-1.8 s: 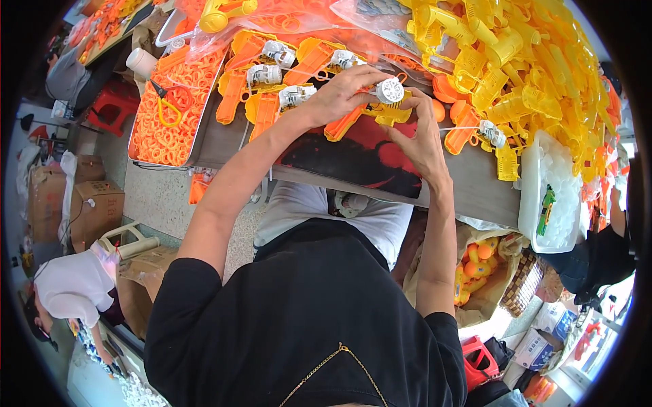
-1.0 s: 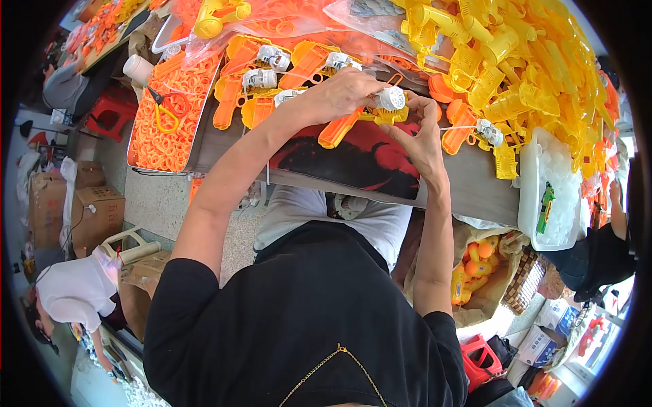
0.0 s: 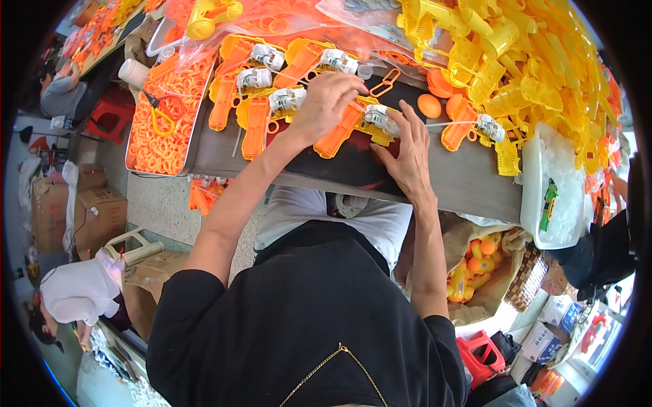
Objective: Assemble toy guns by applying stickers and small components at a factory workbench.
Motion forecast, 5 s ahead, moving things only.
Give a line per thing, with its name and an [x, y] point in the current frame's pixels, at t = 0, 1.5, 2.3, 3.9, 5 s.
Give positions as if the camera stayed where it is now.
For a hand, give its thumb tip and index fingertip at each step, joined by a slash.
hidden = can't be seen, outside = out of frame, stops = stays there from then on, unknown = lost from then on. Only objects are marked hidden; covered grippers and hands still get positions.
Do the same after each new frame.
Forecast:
yellow toy gun shell with orange insert: [357, 116] [367, 130] [342, 139] [342, 139] [354, 124]
orange trigger ring: hidden hidden hidden [407, 109] [400, 92]
left hand: [358, 94]/[362, 88] [365, 123]/[377, 112] [218, 69]/[208, 68] [409, 103]/[408, 94] [366, 127]/[361, 112]
right hand: [379, 145]/[391, 111] [386, 131]/[390, 109] [398, 135]/[399, 116] [412, 154]/[412, 145] [371, 154]/[369, 139]

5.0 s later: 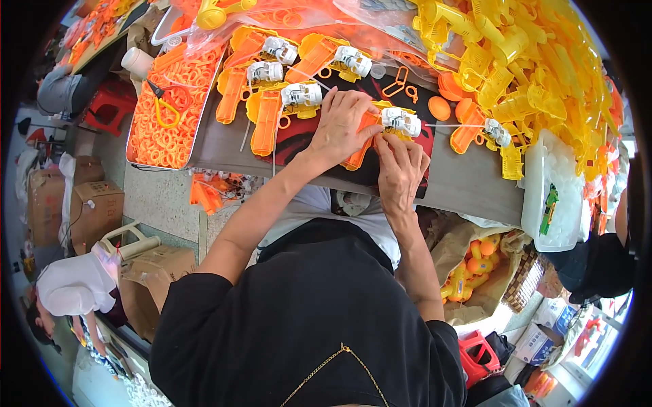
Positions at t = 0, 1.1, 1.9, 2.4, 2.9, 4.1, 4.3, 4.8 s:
yellow toy gun shell with orange insert: [370, 122] [368, 120] [349, 123] [392, 94] [411, 81] stops
white motor mechanism with tube: [401, 122] [397, 118] [378, 129] [420, 102] [441, 85] stops
orange trigger ring: hidden [375, 141] hidden hidden [420, 94] stops
orange oblong plastic loop: [395, 82] [395, 82] [398, 100] hidden hidden hidden hidden hidden
left hand: [378, 126]/[373, 111] [358, 103]/[367, 91] [348, 151]/[367, 125] [388, 122]/[404, 96] [403, 68]/[409, 51] [264, 149]/[255, 143] [217, 193]/[211, 190] [254, 180]/[251, 169]
right hand: [382, 153]/[380, 138] [396, 129]/[403, 112] [409, 105]/[402, 96] [467, 139]/[470, 131] [477, 159]/[481, 150] [362, 138]/[364, 109] [362, 139]/[363, 110] [359, 144]/[365, 111]

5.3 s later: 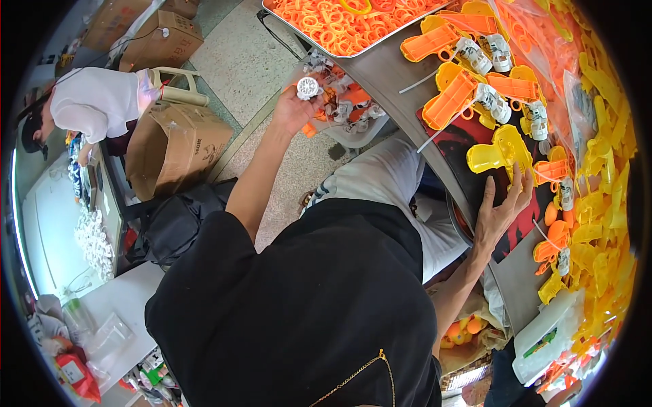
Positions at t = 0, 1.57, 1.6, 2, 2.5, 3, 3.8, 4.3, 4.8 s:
white motor mechanism with orange battery box: [308, 90] [446, 112] [450, 114] [489, 146] [506, 166] [548, 178] [546, 227] [541, 259] [544, 274]
left hand: [301, 82]/[316, 76] [464, 143]/[470, 121] [465, 147]/[472, 124] [498, 174]/[502, 164] [511, 190]/[520, 176] [544, 179]/[546, 163] [567, 216]/[572, 207] [477, 260]/[479, 263] [503, 141]/[514, 127]
right hand: [492, 178]/[518, 164] [472, 165]/[479, 164] [478, 170]/[484, 169] [503, 207]/[516, 184] [533, 203]/[538, 199] [562, 214]/[564, 211] [574, 233]/[575, 219] [574, 277]/[577, 264] [522, 241]/[522, 233]

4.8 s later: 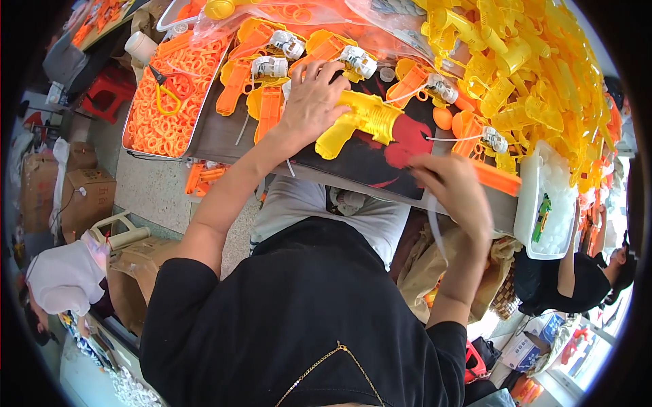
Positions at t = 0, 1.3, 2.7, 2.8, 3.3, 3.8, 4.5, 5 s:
yellow toy gun shell: [362, 114] [375, 116] [362, 104] [377, 107] [372, 107] [366, 111] [359, 111] [364, 113]
white motor mechanism with orange battery box: [471, 175] [396, 155] [389, 143] [404, 148] [403, 130] [396, 122] [384, 118] [393, 137]
left hand: [348, 106]/[346, 87] [367, 127]/[371, 111] [387, 117]/[385, 111] [379, 120]/[377, 110] [348, 123]/[352, 109] [358, 142]/[353, 110] [355, 142]/[356, 111] [348, 135]/[352, 109]
right hand: [422, 168]/[418, 162] [383, 136]/[388, 137] [404, 161]/[401, 140] [377, 169]/[369, 149] [405, 139]/[413, 126] [404, 117]/[412, 107] [380, 115]/[376, 107] [387, 145]/[394, 121]

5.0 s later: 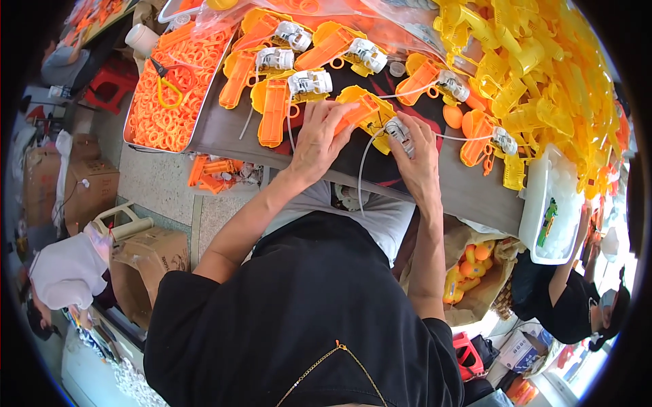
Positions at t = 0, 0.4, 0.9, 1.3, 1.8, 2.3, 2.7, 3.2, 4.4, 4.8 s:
yellow toy gun shell: [369, 110] [368, 107] [371, 109] [367, 109] [361, 109] [377, 114] [376, 114] [381, 118] [384, 142] [383, 134]
white motor mechanism with orange battery box: [398, 134] [397, 132] [398, 128] [406, 131] [406, 131] [406, 131] [406, 131] [406, 131] [407, 129] [392, 114]
orange trigger ring: [488, 165] [488, 165] [488, 165] [487, 165] [482, 184] [397, 158] [363, 140] hidden hidden [357, 144]
left hand: [351, 130]/[355, 103] [349, 127]/[355, 112] [349, 127]/[352, 118] [346, 130]/[349, 119] [343, 132]/[345, 120] [359, 122]/[370, 102] [364, 124]/[371, 106] [374, 127]/[373, 105] [387, 127]/[413, 106] [381, 127]/[389, 96]
right hand: [392, 140]/[399, 116] [388, 138]/[398, 115] [389, 138]/[400, 115] [489, 170]/[491, 168] [486, 183]/[491, 180] [396, 161]/[407, 151] [364, 151]/[369, 135] [364, 164]/[363, 143] [392, 127]/[418, 107] [378, 144]/[385, 141]

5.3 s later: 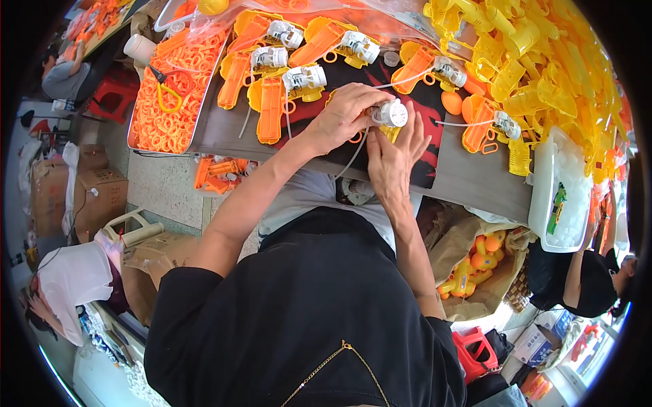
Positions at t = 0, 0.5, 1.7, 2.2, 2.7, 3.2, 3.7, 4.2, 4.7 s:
yellow toy gun shell: [382, 128] [374, 128] [372, 121] [373, 117] [378, 123] [373, 108] [369, 108] [379, 108] [436, 173]
white motor mechanism with orange battery box: [390, 113] [389, 113] [389, 101] [398, 106] [400, 110] [396, 123] [397, 123] [394, 120] [466, 175]
orange trigger ring: [356, 136] [356, 136] [351, 127] [356, 122] [363, 132] [369, 140] hidden hidden hidden
left hand: [374, 120]/[390, 96] [374, 120]/[391, 98] [371, 108]/[392, 84] [377, 111]/[400, 92] [379, 116]/[393, 98] [366, 111]/[371, 104] [378, 141]/[384, 132] [373, 131]/[385, 116] [359, 121]/[371, 117]
right hand: [367, 136]/[374, 127] [368, 138]/[371, 125] [378, 137]/[418, 94] [380, 131]/[421, 91] [380, 138]/[410, 99] [387, 149]/[404, 115] [390, 145]/[401, 116] [382, 134]/[394, 114] [444, 188]/[454, 165]

